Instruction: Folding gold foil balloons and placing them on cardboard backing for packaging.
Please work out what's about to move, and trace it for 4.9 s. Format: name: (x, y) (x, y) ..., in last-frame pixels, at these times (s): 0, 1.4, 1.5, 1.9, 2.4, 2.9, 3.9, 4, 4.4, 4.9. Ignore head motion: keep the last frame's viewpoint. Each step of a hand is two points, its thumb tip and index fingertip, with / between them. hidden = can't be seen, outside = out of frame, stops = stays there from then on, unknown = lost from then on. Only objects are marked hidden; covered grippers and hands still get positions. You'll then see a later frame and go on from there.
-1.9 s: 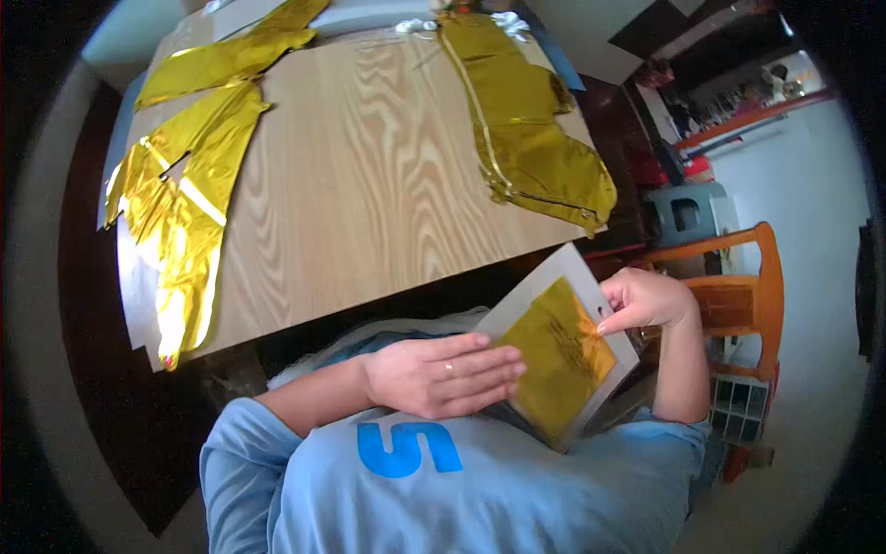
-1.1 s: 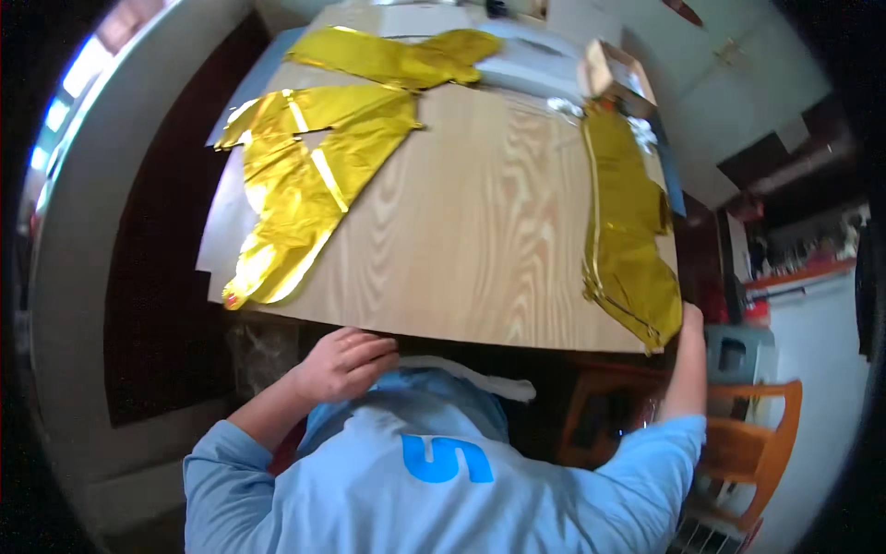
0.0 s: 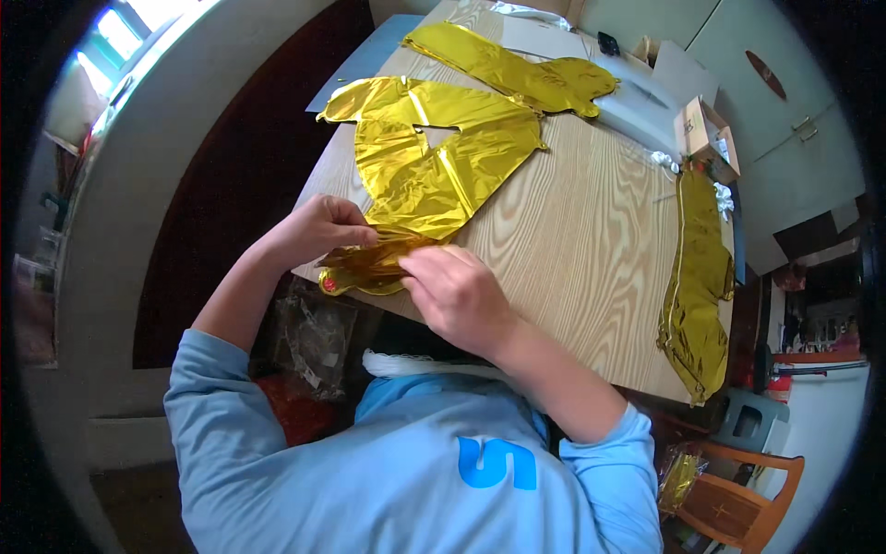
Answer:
gold foil number 4 balloon: (422, 177) (435, 170) (437, 162) (432, 160) (419, 153) (371, 89) (369, 72) (491, 80) (561, 248) (587, 279)
left hand: (372, 240)/(360, 243) (433, 119)/(421, 117) (431, 119)/(417, 120) (437, 119)/(414, 123) (421, 106)/(402, 115) (351, 61)/(345, 72) outside/(358, 8) outside (500, 140)/(483, 119) (575, 260)/(590, 210)
right hand: (414, 289)/(410, 267) (480, 156)/(497, 130) (488, 140)/(501, 123) (466, 149)/(472, 130) (462, 157)/(461, 128) (456, 137)/(461, 112) (466, 106)/(476, 57) (535, 103)/(484, 67) (636, 208)/(628, 213) (632, 263)/(648, 243)

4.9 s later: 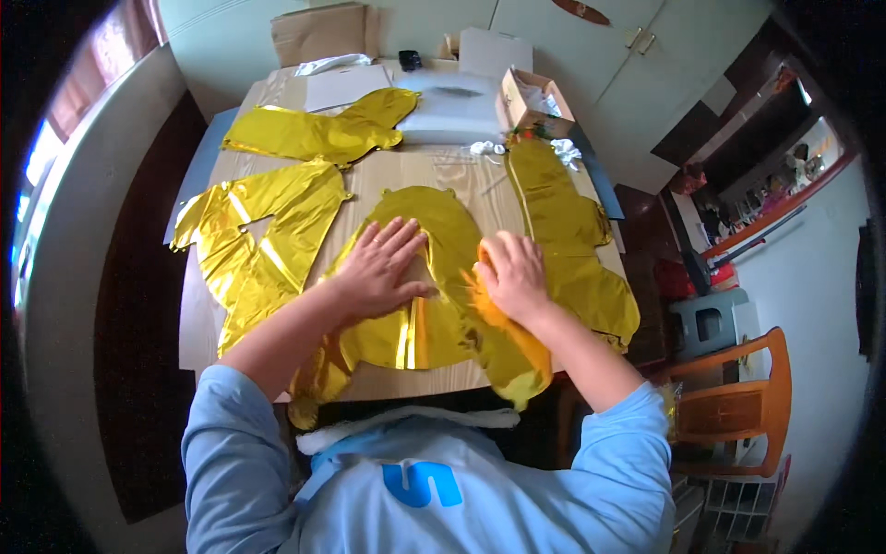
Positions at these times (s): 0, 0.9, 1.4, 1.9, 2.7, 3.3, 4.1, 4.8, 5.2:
gold foil number 4 balloon: (422, 305) (391, 311) stops
long gold foil number balloon: (570, 242) (553, 243) (569, 213) (647, 249) (677, 281) (429, 257) (437, 201) stops
left hand: (421, 286)/(419, 234) (494, 218)/(494, 207) (529, 198)/(527, 182) (579, 254)/(568, 208) (546, 225)/(537, 186) (364, 266)/(365, 240) (387, 138)/(378, 142) (378, 151)/(388, 144) (383, 138)/(370, 138)
right hand: (481, 261)/(489, 235) (539, 181)/(540, 185) (595, 178)/(593, 178) (693, 264)/(690, 260) (687, 221)/(690, 222) (416, 180)/(427, 181) (421, 150)/(420, 142) (401, 139)/(401, 136) (401, 136)/(401, 125)

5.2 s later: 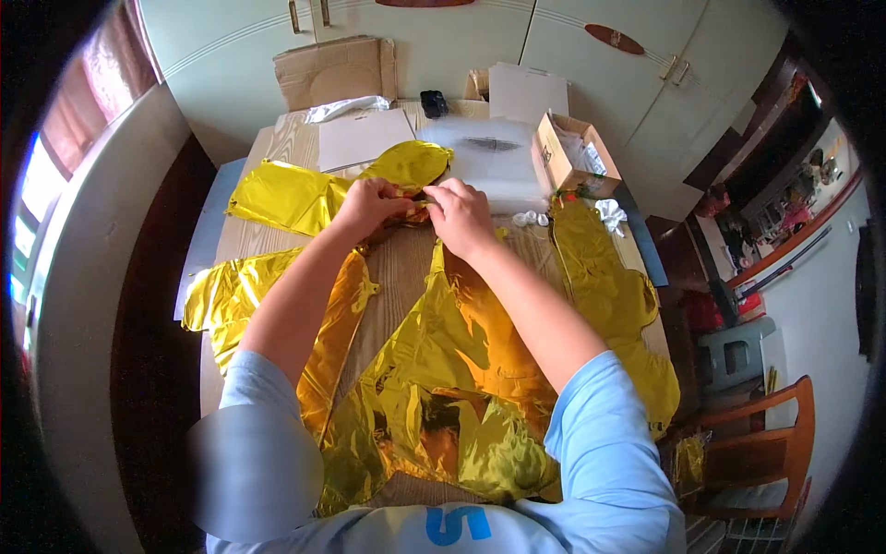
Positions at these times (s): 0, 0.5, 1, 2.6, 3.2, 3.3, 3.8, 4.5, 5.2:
long gold foil number balloon: (336, 194) (336, 190) (356, 165) (478, 386) (467, 410) (465, 412) (469, 417) (479, 389) (479, 392)
left hand: (408, 205)/(392, 203) (388, 200)/(381, 187) (327, 125)/(321, 129) (454, 469)/(453, 431) (389, 426)/(392, 395) (389, 421)/(391, 389) (429, 446)/(441, 417) (471, 448)/(476, 431) (482, 439)/(496, 416)
right hand: (429, 205)/(428, 190) (419, 222)/(423, 219) (377, 219)/(388, 188) (559, 479)/(547, 466) (525, 485)/(521, 479) (523, 485)/(519, 479) (517, 500)/(512, 488) (538, 482)/(520, 485) (553, 478)/(540, 476)

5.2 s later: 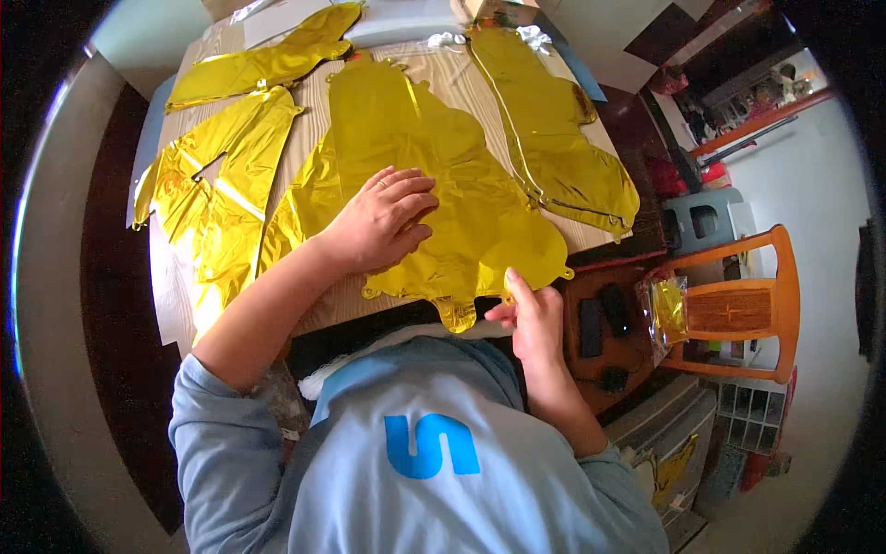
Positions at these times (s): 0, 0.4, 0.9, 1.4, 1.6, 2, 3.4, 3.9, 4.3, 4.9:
left hand: (424, 228)/(434, 200) (420, 238)/(435, 198) (405, 232)/(442, 194) (405, 231)/(440, 192) (405, 230)/(438, 192) (404, 228)/(439, 193) (436, 232)/(456, 205) (432, 237)/(453, 210) (425, 209)/(439, 180) (414, 182)/(423, 152)
right hand: (512, 267)/(500, 273) (456, 291)/(466, 287) (474, 247)/(467, 221) (473, 247)/(467, 219) (466, 251)/(457, 218) (460, 260)/(452, 221) (461, 267)/(447, 223) (478, 298)/(466, 277) (480, 296)/(466, 278) (473, 133)/(489, 124)

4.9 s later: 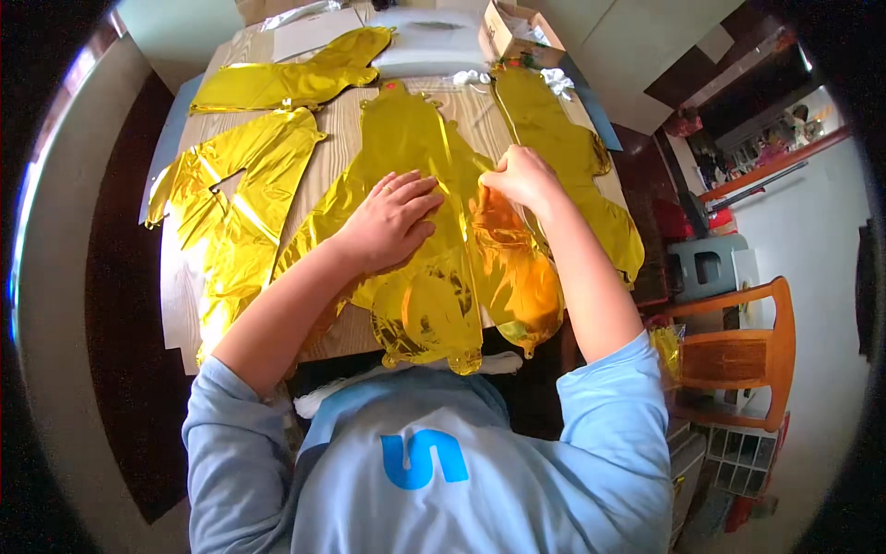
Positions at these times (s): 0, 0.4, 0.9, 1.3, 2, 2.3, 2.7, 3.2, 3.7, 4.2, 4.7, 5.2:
gold foil number 4 balloon: (339, 229) (339, 229) (339, 229) (339, 229) (339, 229) (339, 229) (339, 229) (420, 274) (408, 274) stops
long gold foil number balloon: (468, 187) (440, 180) (435, 188) (432, 191) (431, 195) (436, 192) (436, 192) (436, 192) hidden hidden hidden hidden
left hand: (427, 224)/(439, 195) (429, 228)/(438, 197) (423, 215)/(426, 191) (390, 207)/(391, 178) (374, 238)/(374, 197) (414, 240)/(427, 195) (408, 249)/(421, 200) (407, 245)/(417, 198) (394, 245)/(416, 198) (390, 244)/(418, 196) (395, 230)/(414, 184) (447, 187)/(456, 157)
right hand: (488, 177)/(505, 168) (446, 188)/(441, 156) (457, 198)/(449, 166) (458, 200)/(447, 163) (458, 202)/(447, 164) (455, 205)/(444, 163) (518, 227)/(529, 211) (516, 322)/(533, 330) (470, 242)/(468, 214) (441, 249)/(447, 197) (446, 249)/(452, 195) (447, 267)/(452, 209)

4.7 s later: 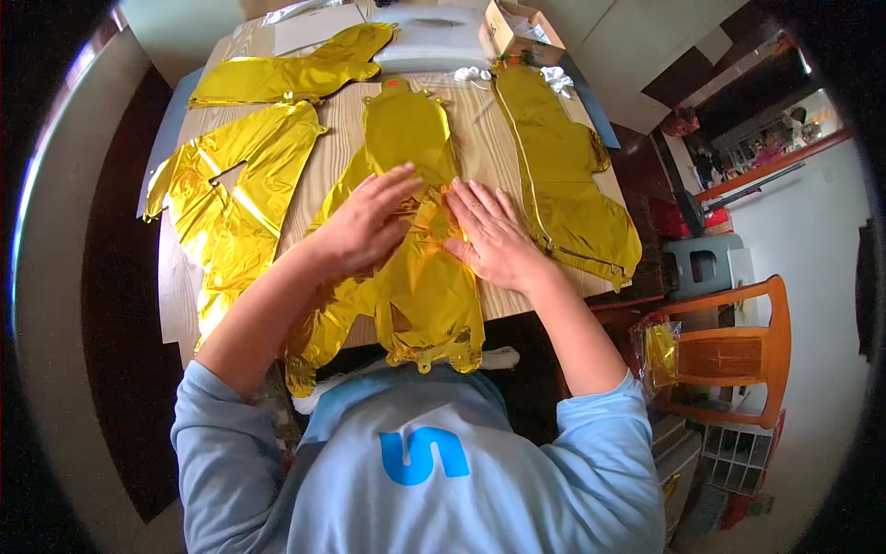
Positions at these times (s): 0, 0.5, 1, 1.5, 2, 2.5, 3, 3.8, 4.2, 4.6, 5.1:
gold foil number 4 balloon: (408, 263) (408, 263) (408, 263) (382, 269) (402, 251) (413, 247) (407, 254) (423, 256) stops
left hand: (397, 223)/(416, 178) (449, 182)/(457, 152) (408, 174)/(405, 143) (291, 348)/(311, 347) (404, 337)/(393, 328) (373, 255)/(377, 234) (366, 263)/(370, 218) (377, 277)/(382, 220) (377, 276)/(375, 212) (375, 277)/(371, 209) (378, 270)/(371, 207)
right hand: (448, 243)/(453, 190) (448, 260)/(453, 203) (465, 317)/(461, 256) (466, 313)/(450, 265) (416, 291)/(408, 253) (435, 262)/(425, 243) (427, 285)/(417, 256) (458, 249)/(451, 219) (386, 346)/(383, 309) stops

